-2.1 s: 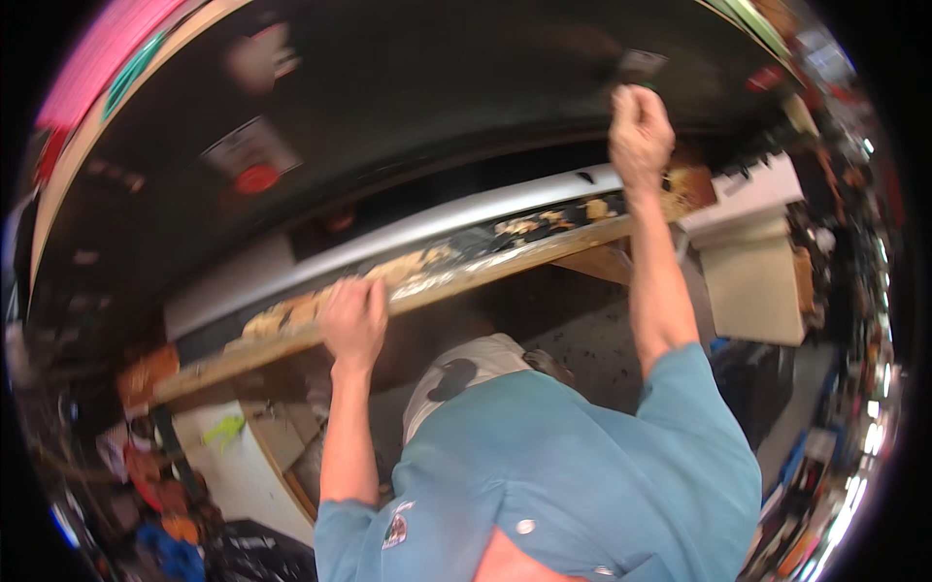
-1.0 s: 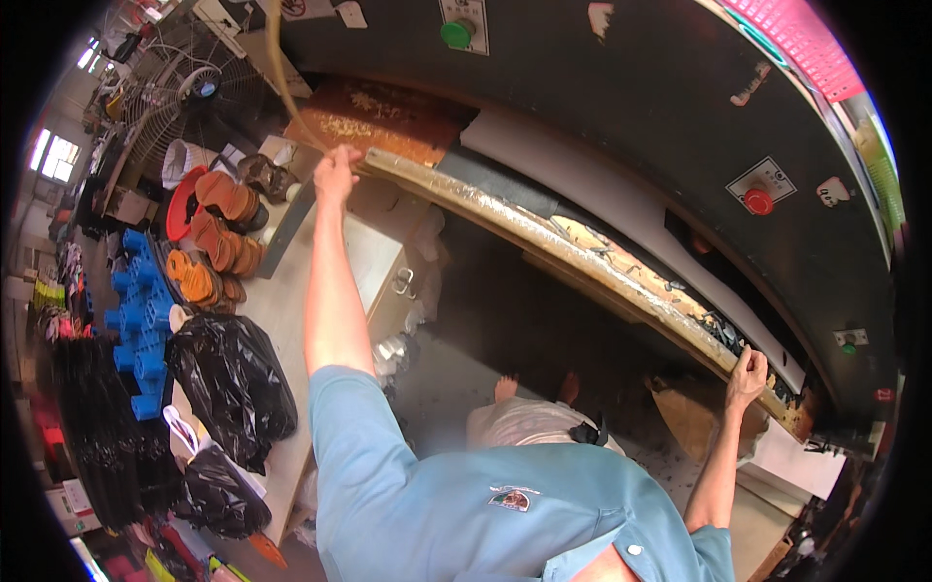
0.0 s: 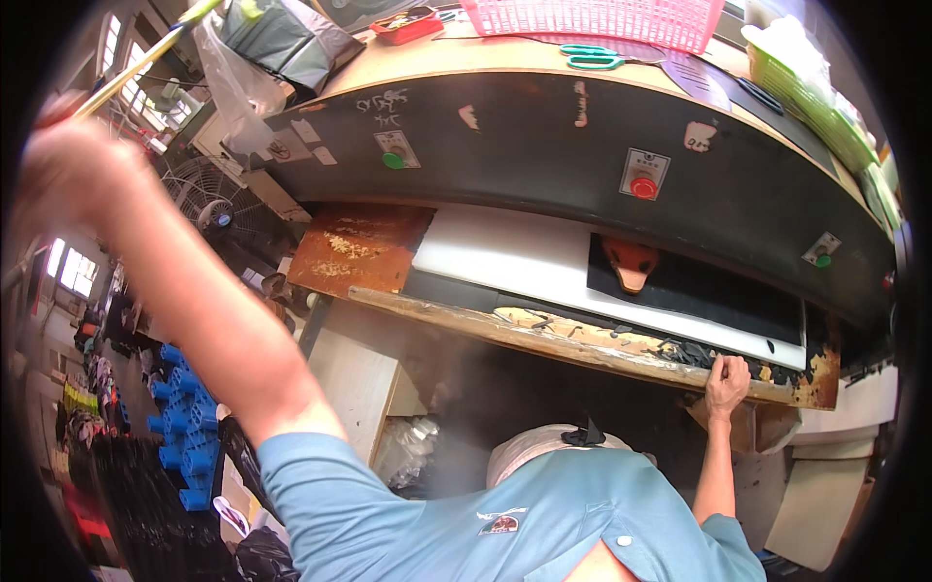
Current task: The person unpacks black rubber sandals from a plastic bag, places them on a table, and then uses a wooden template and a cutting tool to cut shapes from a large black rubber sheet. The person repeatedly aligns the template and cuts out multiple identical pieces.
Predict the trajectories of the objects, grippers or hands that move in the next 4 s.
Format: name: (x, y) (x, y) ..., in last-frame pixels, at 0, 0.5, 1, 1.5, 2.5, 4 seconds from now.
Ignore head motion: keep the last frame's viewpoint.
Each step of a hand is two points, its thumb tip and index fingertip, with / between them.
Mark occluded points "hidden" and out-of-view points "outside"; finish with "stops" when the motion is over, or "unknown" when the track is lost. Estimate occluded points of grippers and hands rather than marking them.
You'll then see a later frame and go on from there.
orange wooden cutting die: (631, 262) (626, 265) (623, 259) (624, 244) (670, 238) (693, 249)
green air blow gun with hose: (218, 6) (422, 43) hidden hidden hidden hidden
large black rubber sheet: (696, 288) (693, 294) (688, 291) (674, 268) stops
sliding press table with white cutting board: (597, 291) (614, 304) (610, 314) (612, 284) stops
black rubber sandal upper: hidden hidden hidden hidden (622, 247) (621, 228)
branched black rubber offcut: hidden hidden hidden hidden (617, 259) (619, 240)
right hand: (721, 357)/(721, 368) (719, 359)/(718, 370) (715, 369)/(717, 383) (619, 291)/(655, 243) (680, 244)/(666, 231) (618, 271)/(614, 238)

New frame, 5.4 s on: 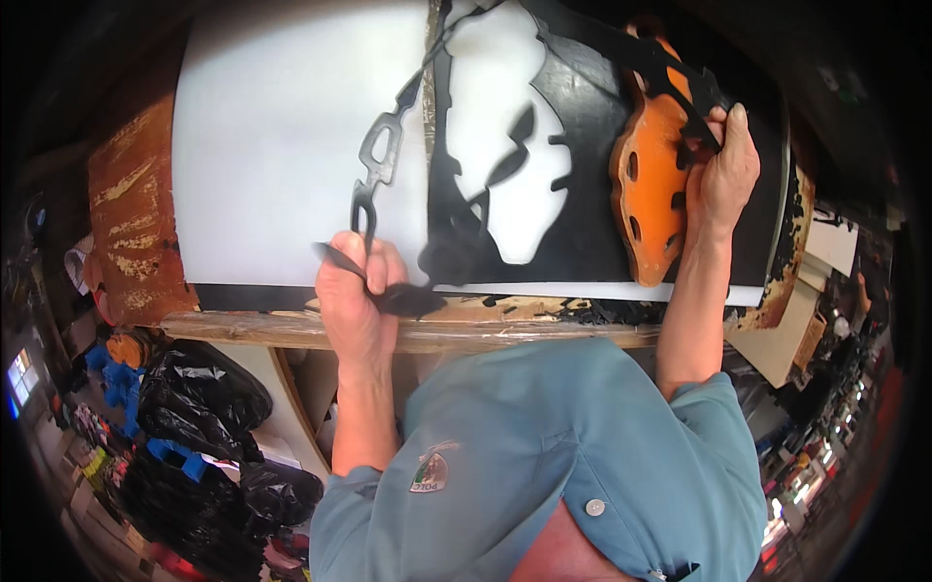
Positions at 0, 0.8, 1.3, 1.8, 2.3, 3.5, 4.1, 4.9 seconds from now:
orange wooden cutting die: (654, 163) (654, 163) (654, 163) (654, 163) (655, 141) (617, 110) (614, 138) hidden
large black rubber sheet: (597, 153) (597, 153) (597, 153) (597, 153) (597, 153) (597, 153) (637, 161) hidden
sliding press table with white cutting board: (466, 182) (466, 182) (466, 182) (466, 182) (466, 182) (466, 182) (553, 182) (584, 242)
black rubber sandal upper: (379, 167) (449, 222) (467, 214) (58, 216) (139, 167) (143, 209) stops
branched black rubber offcut: (641, 58) (502, 123) stops
left hand: (345, 241)/(362, 271) (403, 283)/(439, 259) (432, 286)/(448, 258) (47, 265)/(48, 242) (150, 202)/(140, 195) (535, 144)/(529, 96) (525, 306)/(538, 298) (478, 249)/(458, 263)
right hand: (737, 110)/(705, 106) (476, 301)/(478, 283) (475, 256)/(495, 252) (547, 295)/(571, 300) (610, 226)/(679, 160) (585, 193)/(631, 129) (644, 198)/(665, 169) (677, 265)/(676, 273)

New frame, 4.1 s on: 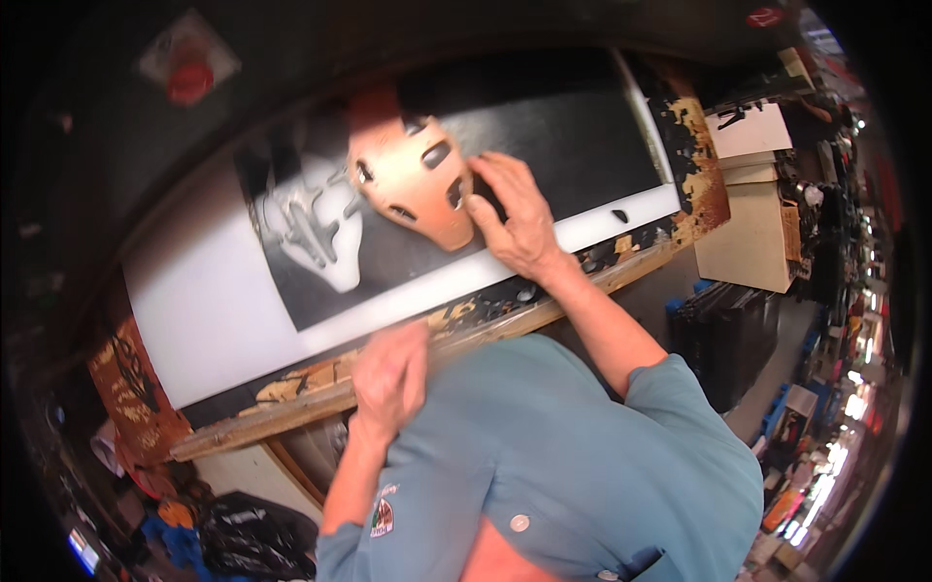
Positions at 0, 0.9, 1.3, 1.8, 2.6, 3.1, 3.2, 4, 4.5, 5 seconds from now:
orange wooden cutting die: (408, 163) hidden hidden (409, 241) (391, 150) (461, 137) (457, 144) (537, 147) (516, 149) (516, 149)
large black rubber sheet: (451, 167) hidden hidden (457, 190) (446, 177) stops
sliding press table with white cutting board: (400, 226) (444, 252) (499, 232) (439, 227) (394, 250) stops
black rubber sandal upper: hidden hidden hidden hidden hidden (429, 154) (425, 155) (381, 193) (357, 178) (332, 232)
branched black rubber offcut: hidden hidden hidden hidden hidden hidden hidden (391, 185) (374, 172) (526, 109)
left hand: (419, 337)/(420, 323) (368, 309)/(361, 327) (354, 293)/(345, 313) (385, 333)/(381, 350) (369, 203)/(355, 171) (439, 226)/(408, 197) (477, 229)/(461, 207) (395, 263)/(410, 274) (382, 254)/(406, 255) (313, 315)/(334, 314)
right hand: (472, 193)/(478, 158) (554, 230)/(559, 238) (537, 225)/(542, 227) (560, 262)/(556, 265) (416, 230)/(412, 150) (485, 172)/(464, 125) (482, 174)/(464, 125) (539, 226)/(554, 157) (406, 247)/(381, 223) (545, 70)/(540, 84)

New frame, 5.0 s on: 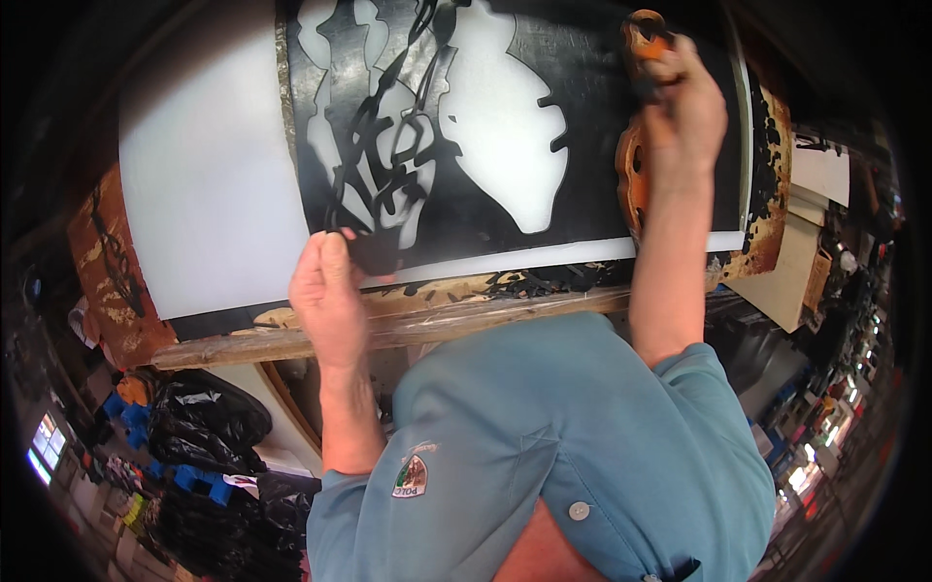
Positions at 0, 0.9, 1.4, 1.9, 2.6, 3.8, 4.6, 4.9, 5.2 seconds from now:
orange wooden cutting die: (641, 131) (641, 131) (662, 104) (670, 120) (606, 90) hidden hidden (613, 156) (571, 119)
large black rubber sheet: (524, 131) (524, 131) (524, 131) (524, 131) (524, 131) hidden (597, 220) (586, 172) (545, 143)
sliding press table with white cutting board: (430, 160) (430, 160) (430, 160) (430, 160) (430, 160) (430, 160) (467, 133) (474, 153) (470, 161)
black rubber sandal upper: (379, 167) (115, 245) (125, 246) (118, 248) stops
branched black rubber offcut: (651, 73) (478, 76) stops
left hand: (329, 241)/(354, 241) (116, 300)/(123, 293) (130, 299)/(131, 307) (517, 177)/(507, 107) (479, 164)/(472, 112) (488, 241)/(460, 259) (490, 241)/(458, 260) (485, 256)/(463, 283) (476, 272)/(458, 293)
right hand: (685, 41)/(674, 54) (537, 161)/(536, 115) (620, 188)/(680, 128) (618, 188)/(663, 125) (581, 126)/(620, 73) (697, 238)/(696, 241) (680, 235)/(682, 227) (666, 235)/(685, 213) (629, 243)/(652, 216)

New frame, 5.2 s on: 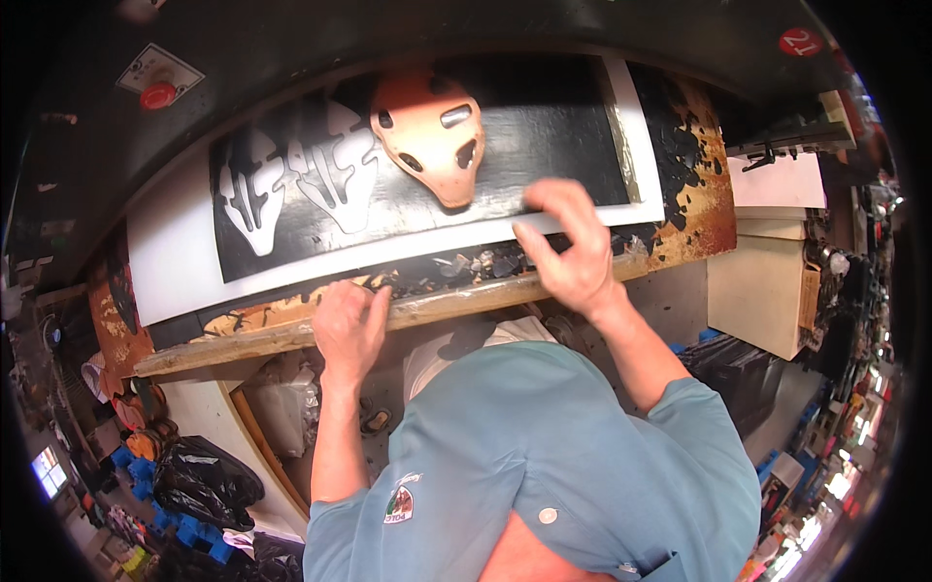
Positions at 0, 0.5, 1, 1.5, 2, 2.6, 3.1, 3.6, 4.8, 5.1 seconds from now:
orange wooden cutting die: (428, 134) (436, 87) (470, 74) (505, 72) (524, 80) (564, 91) (564, 91) (564, 91) (586, 106) (577, 95)
large black rubber sheet: (415, 160) (417, 128) stops
sliding press table with white cutting board: (400, 211) (390, 180) stops
black rubber sandal upper: hidden hidden (474, 109) (495, 104) (468, 125) (422, 135) (413, 109) (411, 172) (124, 274) (115, 271)
branched black rubber offcut: hidden hidden hidden hidden (474, 108) (422, 118) (416, 92) (451, 104) (428, 107) (428, 107)
left hand: (385, 290)/(367, 308) (407, 148)/(404, 120) (504, 173)/(483, 146) (506, 170)/(477, 149) (464, 151)/(469, 148) (397, 192)/(416, 184) (394, 168)/(417, 170) (371, 209)/(386, 218) (127, 336)/(128, 339) (170, 233)/(163, 223)
right hand: (515, 237)/(527, 202) (444, 176)/(459, 101) (494, 128)/(501, 77) (517, 99)/(511, 69) (530, 102)/(519, 72) (540, 161)/(566, 102) (409, 160)/(394, 147) (499, 75)/(476, 87) (587, 182)/(622, 125) (576, 188)/(609, 133)

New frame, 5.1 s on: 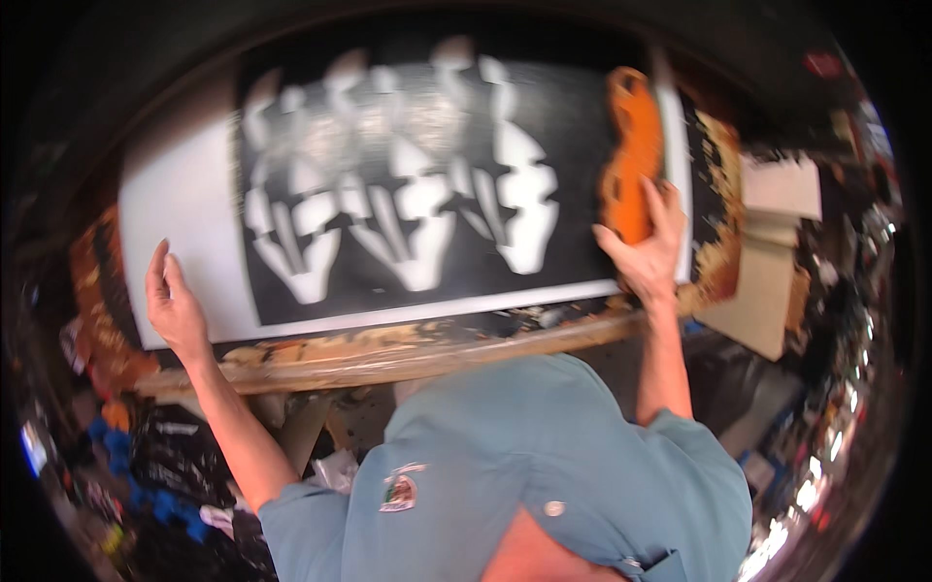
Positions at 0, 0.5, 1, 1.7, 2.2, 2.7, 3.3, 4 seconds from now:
orange wooden cutting die: (631, 157) (603, 145) (611, 165) (604, 239) hidden hidden (602, 207) (618, 149)
large black rubber sheet: (451, 175) (451, 175) (451, 175) (426, 197) hidden hidden (453, 210) (486, 173)
sliding press table with white cutting board: (408, 204) (408, 204) (408, 204) (434, 250) (486, 283) (475, 277) (436, 247) (450, 202)
left hand: (172, 264)/(163, 249) (302, 222)/(281, 187) (341, 262)/(345, 243) (448, 315)/(438, 327) (457, 299)/(437, 309) (466, 308)/(444, 315) (470, 330)/(461, 339) (547, 177)/(540, 138)
right hand: (604, 233)/(645, 182) (570, 213)/(603, 148) (610, 204)/(635, 157) (707, 201)/(703, 203) (609, 271)/(612, 277) (611, 271)/(613, 272) (585, 236)/(633, 186) (605, 203)/(619, 133)

